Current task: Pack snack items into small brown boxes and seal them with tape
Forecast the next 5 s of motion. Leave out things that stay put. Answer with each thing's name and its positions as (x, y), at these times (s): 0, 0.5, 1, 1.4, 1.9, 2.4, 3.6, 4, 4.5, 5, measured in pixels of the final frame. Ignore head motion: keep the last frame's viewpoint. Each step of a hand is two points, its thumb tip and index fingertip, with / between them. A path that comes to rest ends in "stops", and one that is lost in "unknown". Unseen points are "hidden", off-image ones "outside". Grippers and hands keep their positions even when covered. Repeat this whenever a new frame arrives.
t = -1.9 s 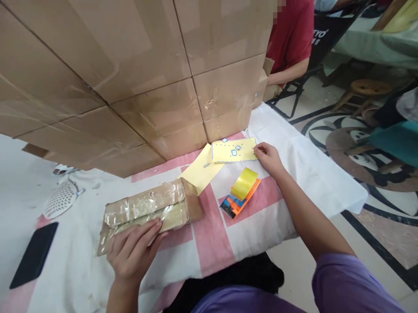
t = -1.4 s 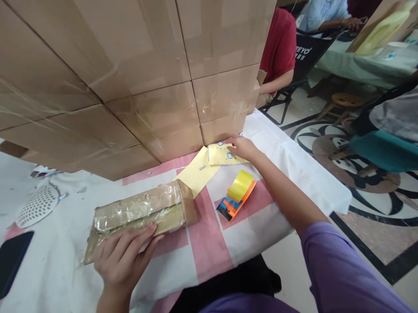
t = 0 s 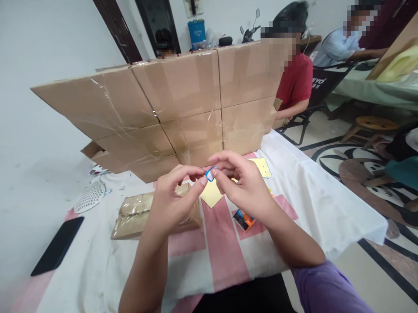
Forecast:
small blue-edged label: (210, 174) (202, 170) (197, 172) (198, 173) (199, 172) (198, 174) (196, 174) (196, 176) (194, 174) (190, 172)
left hand: (204, 176)/(208, 175) (197, 171)/(197, 177) (194, 172)/(196, 178) (194, 175)/(195, 178) (194, 175)/(196, 179) (193, 175)/(195, 179) (193, 177)/(194, 179) (192, 177)/(193, 180) (189, 176)/(190, 182) (189, 174)/(186, 184)
right hand: (211, 172)/(207, 165) (204, 173)/(200, 162) (198, 179)/(190, 173) (200, 176)/(192, 173) (204, 170)/(200, 173) (202, 173)/(198, 176) (201, 173)/(198, 179) stops

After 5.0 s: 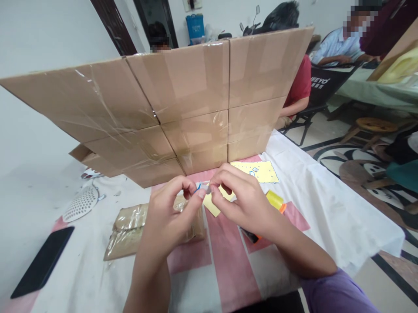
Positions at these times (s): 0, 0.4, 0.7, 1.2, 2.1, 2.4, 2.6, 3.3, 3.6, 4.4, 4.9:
small white sticker: (206, 187) (203, 186) (203, 185) (205, 184) (210, 183) (213, 179) (216, 176) (228, 172) (223, 181) (208, 211) (204, 235)
left hand: (197, 189)/(193, 200) (193, 188)/(189, 200) (191, 189)/(188, 200) (192, 189)/(188, 200) (197, 189)/(194, 198) (198, 188)/(193, 200) (201, 190)/(196, 202) (233, 200)/(231, 202) (221, 204)/(219, 207) (208, 214)/(206, 211) (195, 231)/(201, 234)
right hand: (213, 187)/(212, 195) (211, 185)/(211, 192) (211, 184)/(211, 190) (213, 182)/(213, 189) (218, 180)/(220, 187) (221, 178)/(222, 185) (225, 174)/(225, 182) (237, 168)/(240, 175) (233, 176)/(237, 183) (216, 208)/(216, 214) (210, 223)/(221, 236)

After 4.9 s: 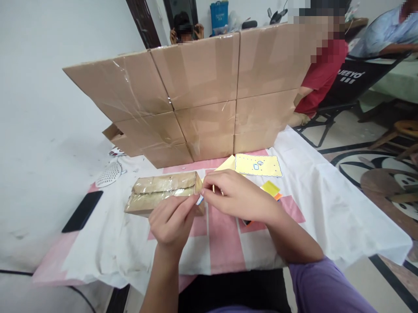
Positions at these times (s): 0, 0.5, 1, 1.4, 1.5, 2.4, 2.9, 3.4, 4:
small taped brown box: (163, 193) (163, 193) (170, 193) (173, 193) (173, 192) (172, 193) (171, 193) stops
small white sticker: (200, 199) (200, 183) (202, 192) stops
left hand: (193, 197)/(198, 198) (139, 188)/(127, 184) (136, 191)/(140, 196) (137, 193)/(140, 197) (138, 192)/(140, 197) (139, 194)/(140, 196) (139, 194)/(141, 197) (140, 193)/(141, 196) (138, 192)/(139, 193)
right hand: (205, 189)/(213, 201) (206, 181)/(207, 187) (201, 192)/(201, 194) (205, 192)/(201, 196) (205, 192)/(201, 195) (201, 197)/(197, 191) (203, 206)/(197, 193) (203, 206)/(198, 200) (203, 204)/(198, 192)

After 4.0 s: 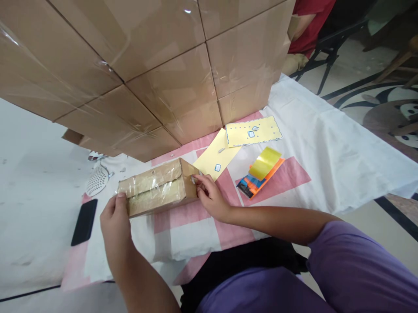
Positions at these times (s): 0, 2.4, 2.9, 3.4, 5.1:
small taped brown box: (159, 187) hidden (301, 84) stops
small brown box with flaps: (76, 138) (76, 138) (76, 138) hidden (43, 210)
small white sticker: (193, 180) hidden hidden (315, 94) (315, 94)

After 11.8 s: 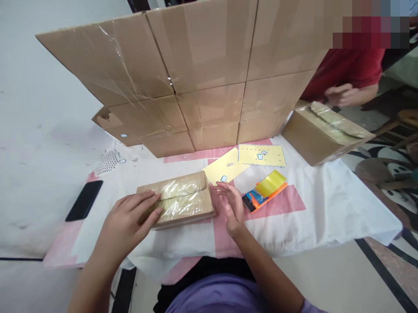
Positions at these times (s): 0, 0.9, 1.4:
left hand: (156, 210)/(160, 196) (189, 216)/(190, 194) (194, 211)/(191, 194)
right hand: (225, 205)/(224, 185) (210, 214)/(206, 195) (210, 214)/(206, 194)

